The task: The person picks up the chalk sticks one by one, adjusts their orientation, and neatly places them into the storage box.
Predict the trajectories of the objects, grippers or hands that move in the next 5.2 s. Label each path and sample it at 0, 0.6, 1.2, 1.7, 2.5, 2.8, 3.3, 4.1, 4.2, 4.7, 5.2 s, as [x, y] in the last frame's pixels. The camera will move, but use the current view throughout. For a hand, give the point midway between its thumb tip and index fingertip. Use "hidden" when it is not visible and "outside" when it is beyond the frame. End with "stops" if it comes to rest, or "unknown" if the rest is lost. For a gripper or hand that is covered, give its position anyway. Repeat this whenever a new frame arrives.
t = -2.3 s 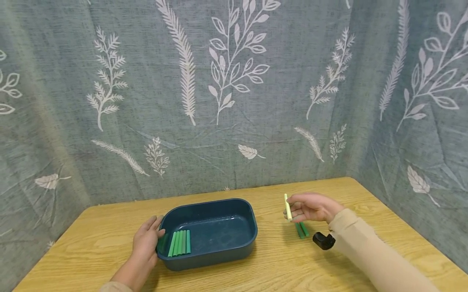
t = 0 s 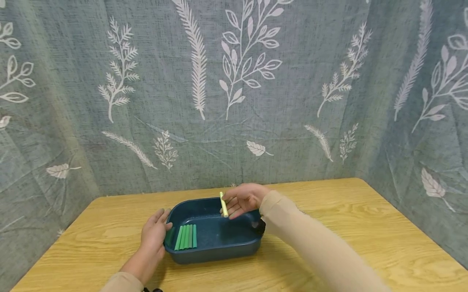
pale yellow chalk stick: [224, 205] [208, 225] [205, 232] [198, 236] stops
right hand: [214, 199] [199, 218] [196, 226] [196, 224] [225, 201] [238, 201] [253, 202] [271, 201] [274, 202] [286, 204] [296, 208]

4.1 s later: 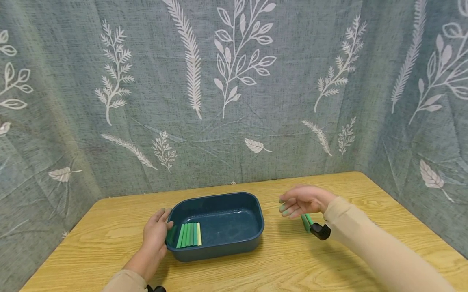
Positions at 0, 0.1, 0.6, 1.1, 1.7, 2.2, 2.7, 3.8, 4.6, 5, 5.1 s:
bright green chalk stick: [310, 221] [310, 221] [310, 221] [310, 221] [310, 221] [312, 218] [314, 219] [312, 205] [285, 200] [271, 198] [268, 196]
right hand: [270, 198] [273, 198] [285, 200] [294, 204] [299, 209] [297, 212] [297, 212] [296, 200] [272, 195] [259, 193] [255, 193]

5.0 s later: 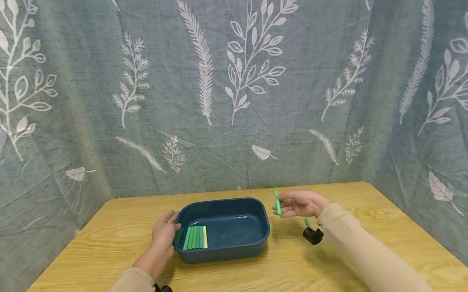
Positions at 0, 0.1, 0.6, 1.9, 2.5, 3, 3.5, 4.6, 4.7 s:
bright green chalk stick: [278, 203] [275, 202] [259, 201] [225, 210] [219, 229] [210, 237] stops
right hand: [265, 198] [262, 197] [248, 196] [214, 206] [210, 222] [208, 226] [215, 210] [277, 204] [281, 205]

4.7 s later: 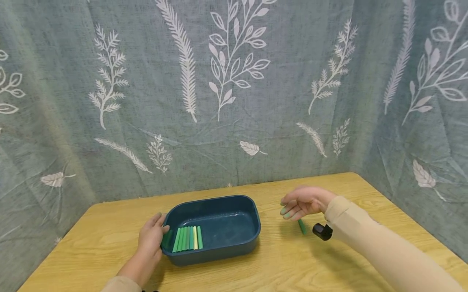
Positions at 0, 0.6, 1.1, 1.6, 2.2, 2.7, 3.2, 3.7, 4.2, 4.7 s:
dull green chalk stick: [301, 225] [301, 225] [301, 225] [303, 222] [305, 221] [304, 218] [297, 206] [274, 202] [246, 196] [226, 197]
right hand: [271, 201] [288, 204] [294, 206] [288, 213] [289, 214] [289, 210] [282, 200] [262, 194] [236, 189] [216, 191]

